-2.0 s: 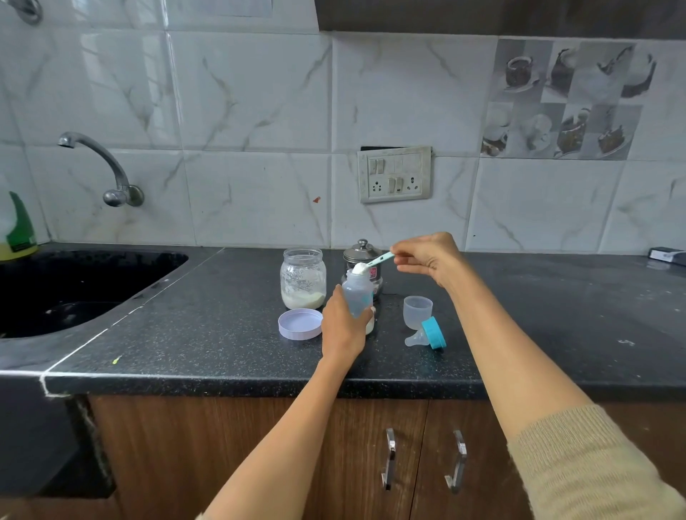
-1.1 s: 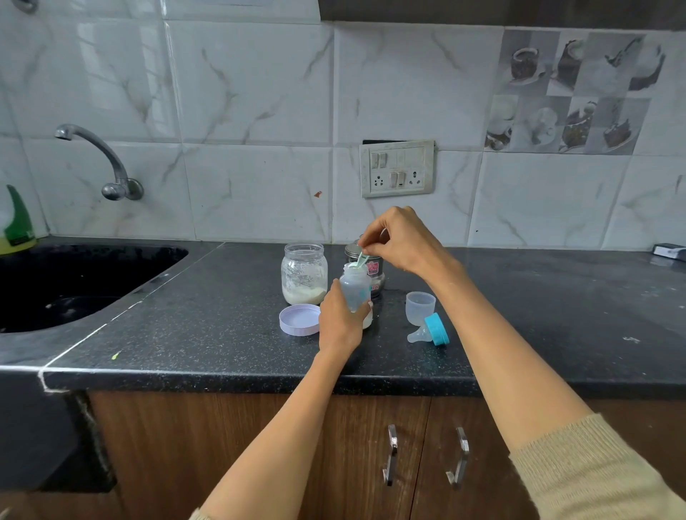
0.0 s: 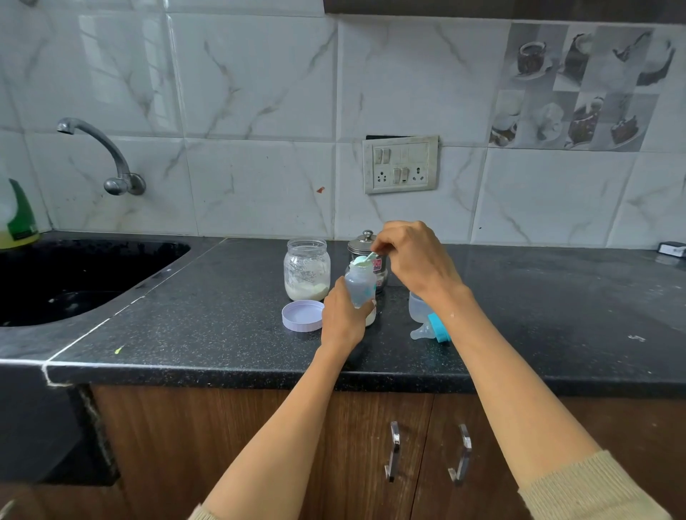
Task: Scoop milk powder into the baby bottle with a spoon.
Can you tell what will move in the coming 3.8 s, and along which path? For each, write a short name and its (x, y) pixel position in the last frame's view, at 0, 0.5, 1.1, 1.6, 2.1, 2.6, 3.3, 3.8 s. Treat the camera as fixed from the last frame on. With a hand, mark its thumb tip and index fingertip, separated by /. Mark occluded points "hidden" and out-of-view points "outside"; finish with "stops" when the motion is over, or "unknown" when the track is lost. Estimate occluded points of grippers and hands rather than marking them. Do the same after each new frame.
small mint-green measuring spoon: (367, 258) (364, 256) (369, 256) (371, 253) (363, 227) (330, 223) (320, 251) (318, 260)
left hand: (372, 298)/(353, 284) (371, 298)/(351, 281) (371, 299)/(352, 285) (372, 299)/(351, 289) (352, 257)/(315, 247) (314, 264)/(271, 250) (320, 266)/(298, 258) (319, 267)/(296, 260)
right hand: (391, 247)/(373, 246) (396, 248)/(378, 251) (397, 252)/(382, 254) (395, 245)/(383, 244) (382, 219)/(382, 213) (346, 214)/(348, 214) (312, 238)/(323, 240) (310, 244)/(313, 244)

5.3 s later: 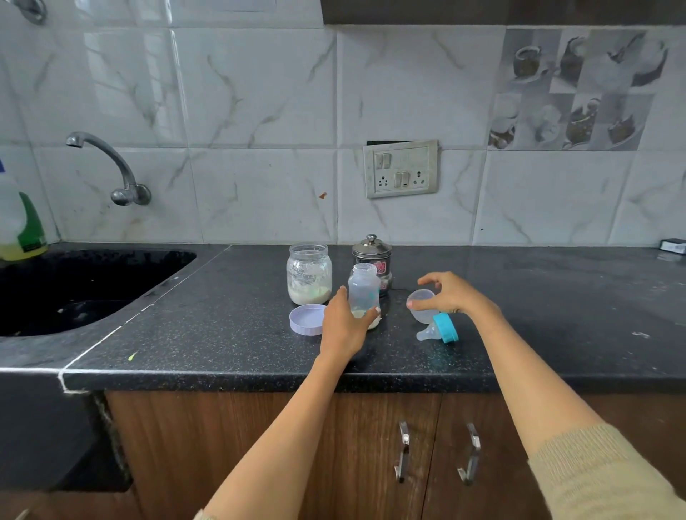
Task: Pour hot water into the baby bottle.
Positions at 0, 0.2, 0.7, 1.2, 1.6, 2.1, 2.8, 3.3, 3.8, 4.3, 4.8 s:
clear plastic bottle cap: (422, 306) (419, 311) (415, 314) (396, 313) stops
bottle nipple with teal ring: (442, 329) (442, 329) (442, 329) (447, 327) (378, 238) (362, 262) (362, 266) (364, 244) (428, 308) (425, 307) (416, 303)
right hand: (408, 305)/(418, 284) (407, 309)/(412, 297) (411, 307)/(420, 287) (443, 340)/(437, 323) (365, 245)/(378, 232) (359, 262)/(360, 261) (336, 277)/(374, 262) (364, 249)/(373, 231) (420, 304)/(423, 297) (417, 286)/(417, 291) (374, 284)/(386, 244)

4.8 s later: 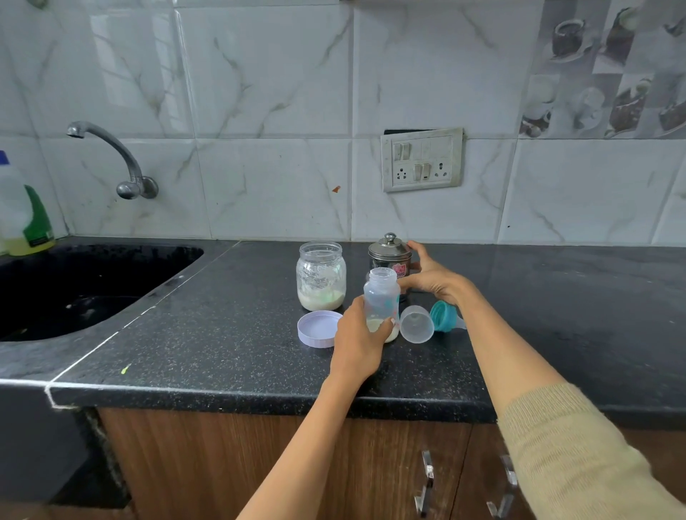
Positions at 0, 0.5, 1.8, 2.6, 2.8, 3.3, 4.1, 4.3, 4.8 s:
lidded steel kettle with pink stickers: (390, 265) (390, 264) (390, 265) (398, 269) (398, 270) (403, 272) (418, 254) (416, 263) (412, 266)
right hand: (393, 290)/(406, 244) (382, 278)/(397, 241) (400, 284)/(403, 247) (419, 248)/(414, 253) (420, 250)/(420, 252) (425, 248)/(426, 249) (433, 226)/(439, 228) (428, 231)/(432, 233) (423, 229)/(425, 232)

